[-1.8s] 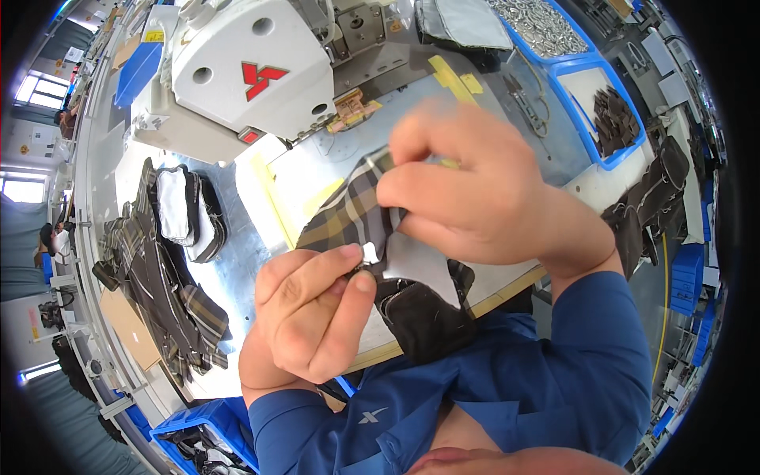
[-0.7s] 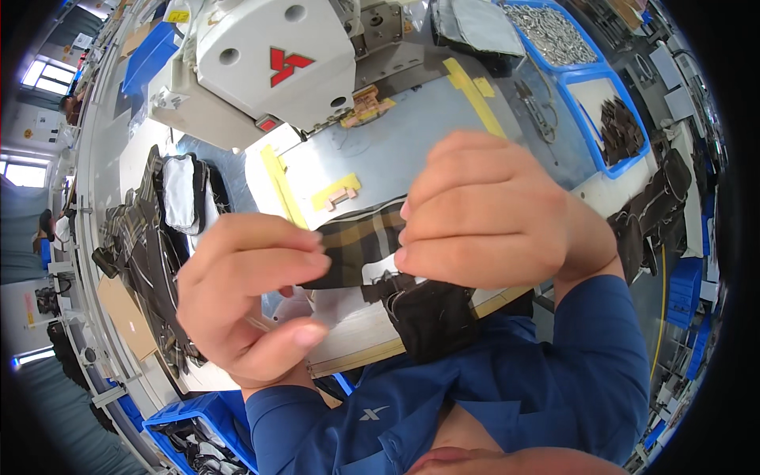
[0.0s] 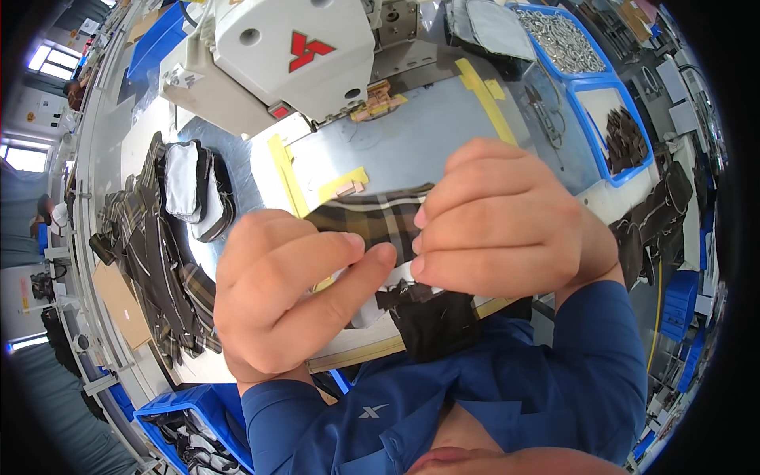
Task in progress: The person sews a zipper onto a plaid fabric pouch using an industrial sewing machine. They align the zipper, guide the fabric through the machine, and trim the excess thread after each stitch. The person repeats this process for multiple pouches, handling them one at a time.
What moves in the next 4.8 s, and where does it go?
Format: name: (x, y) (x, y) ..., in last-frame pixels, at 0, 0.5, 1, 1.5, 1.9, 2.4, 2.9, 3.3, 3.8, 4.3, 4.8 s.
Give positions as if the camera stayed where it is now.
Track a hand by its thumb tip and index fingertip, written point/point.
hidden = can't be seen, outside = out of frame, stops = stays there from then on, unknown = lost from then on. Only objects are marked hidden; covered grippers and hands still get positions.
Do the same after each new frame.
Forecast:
dark plaid zippered strip with attached pouch: (401, 273) (419, 282) (425, 263) (422, 262) (414, 263) (420, 261) (408, 259) (410, 241) (420, 237) (429, 228) (428, 218)
left hand: (367, 281)/(374, 260) (390, 272)/(394, 264) (401, 260)/(384, 174) (412, 234)/(402, 211) (412, 224)/(406, 204) (424, 223)/(413, 208) (401, 186)/(388, 179) (377, 128)/(375, 123) (400, 200)/(369, 133) (412, 203)/(381, 128) (413, 214)/(387, 135)
right hand: (445, 280)/(442, 259) (434, 271)/(431, 264) (422, 212)/(419, 191) (422, 214)/(425, 201) (435, 225)/(444, 205) (432, 209)/(441, 199) (413, 175)/(398, 147) (392, 135)/(396, 138) (399, 129)/(414, 120) (399, 126)/(406, 111) (414, 189)/(403, 142)

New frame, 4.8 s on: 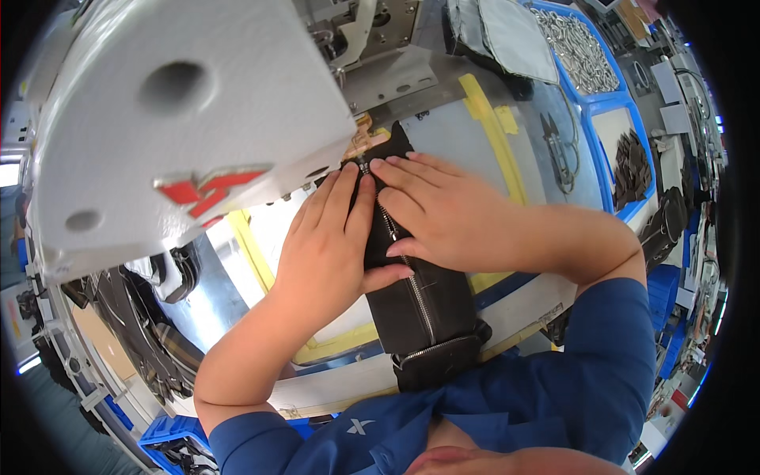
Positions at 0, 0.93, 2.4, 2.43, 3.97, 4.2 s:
left hand: (397, 272)/(366, 179) (393, 278)/(366, 183) (395, 272)/(372, 183) (395, 271)/(374, 182) (417, 280)/(398, 219) (417, 280)/(399, 221)

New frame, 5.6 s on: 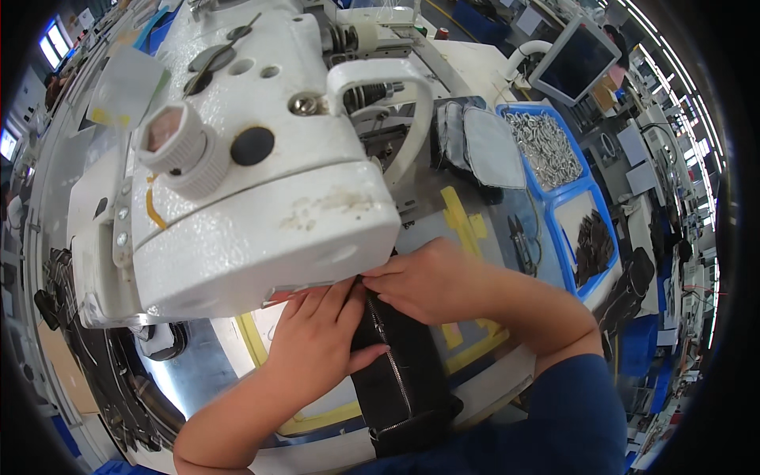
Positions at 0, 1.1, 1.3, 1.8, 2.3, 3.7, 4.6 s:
dark plaid zippered strip with attached pouch: (395, 362) (367, 372) (374, 372) (370, 372) (380, 348) (392, 361) (394, 363)
left hand: (380, 350)/(358, 288) (353, 350)/(324, 293) (360, 348)/(332, 291) (354, 351)/(327, 295) (367, 355)/(342, 283) (379, 346)/(367, 297) (380, 350)/(363, 289)
right hand: (389, 295)/(378, 285) (361, 298)/(346, 282) (370, 293)/(354, 278) (368, 299)/(350, 283) (386, 295)/(369, 273) (394, 276)/(382, 261) (369, 272)/(375, 264)

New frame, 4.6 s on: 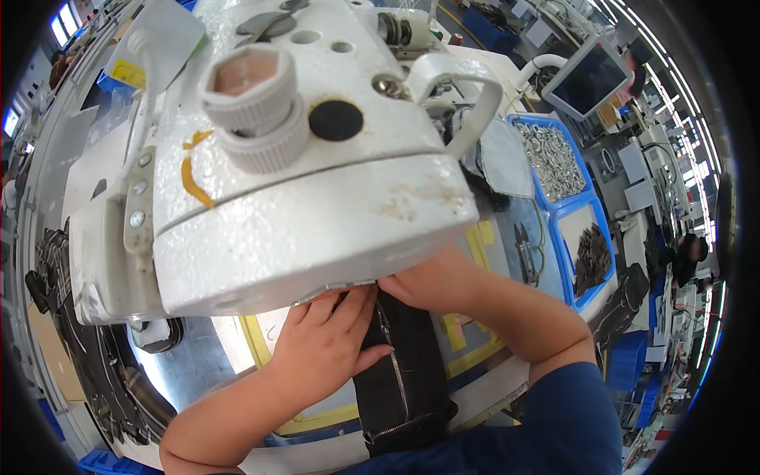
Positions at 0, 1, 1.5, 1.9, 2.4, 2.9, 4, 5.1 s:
dark plaid zippered strip with attached pouch: (398, 365) (396, 365) (393, 362) (367, 366) (369, 365) (370, 372) stops
left hand: (383, 351)/(371, 288) (380, 344)/(367, 283) (369, 339)/(361, 283) (345, 335)/(330, 281) (351, 340)/(333, 283) (346, 347)/(331, 280) (365, 369)/(323, 279) (364, 363)/(325, 277)
right hand: (377, 272)/(384, 263) (397, 290)/(381, 264) (386, 286)/(375, 269) (357, 283)/(351, 273) (367, 289)/(359, 277) (354, 307)/(354, 275) (349, 335)/(350, 268) (354, 338)/(350, 266)

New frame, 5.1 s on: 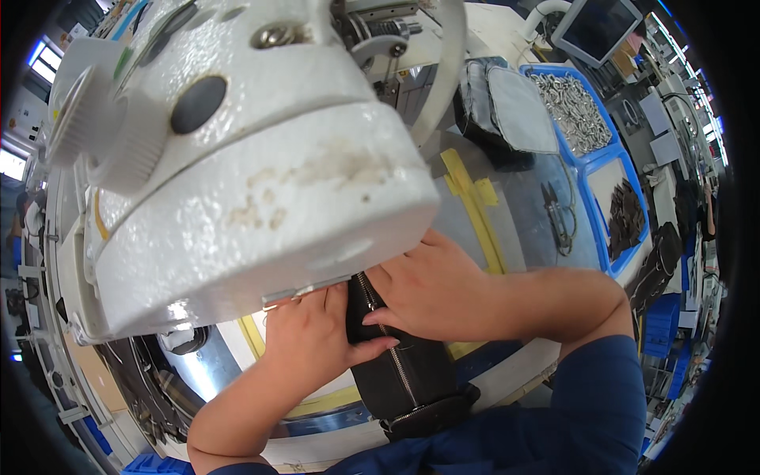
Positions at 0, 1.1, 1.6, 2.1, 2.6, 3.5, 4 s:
dark plaid zippered strip with attached pouch: (397, 359) (397, 360) (390, 351) (389, 335) (395, 332) (388, 358) (388, 358)
light gray lined pouch panel: (521, 110) (521, 110) (521, 110) (521, 110) (494, 191) (370, 342) (380, 354)
left hand: (390, 346)/(340, 260) (387, 345)/(342, 259) (378, 338)/(335, 261) (379, 323)/(331, 251) (378, 304)/(333, 250) (335, 309)/(337, 299) (346, 327)/(340, 314)
right hand: (377, 320)/(366, 245) (375, 318)/(366, 247) (389, 329)/(393, 316) (471, 195)/(477, 171) (516, 249)/(513, 239) (385, 303)/(375, 291) (389, 317)/(382, 316)

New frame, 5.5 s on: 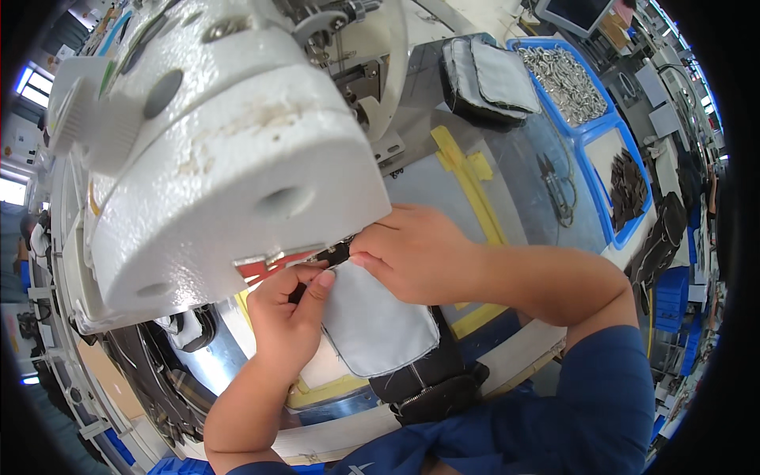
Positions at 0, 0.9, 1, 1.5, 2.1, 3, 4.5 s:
light gray lined pouch panel: (375, 315) (354, 281) (351, 285) (346, 291) (349, 288) (366, 272) (381, 273)
left hand: (328, 274)/(320, 274) (308, 237)/(299, 226) (302, 237)/(292, 227) (297, 237)/(286, 225) (305, 236)/(290, 221) (308, 240)/(301, 223) (378, 348)/(346, 306)
right hand: (361, 260)/(365, 251) (357, 215)/(368, 210) (353, 217)/(367, 212) (353, 219)/(363, 215) (353, 217)/(364, 210) (371, 206)/(380, 204) (378, 204)/(393, 203)

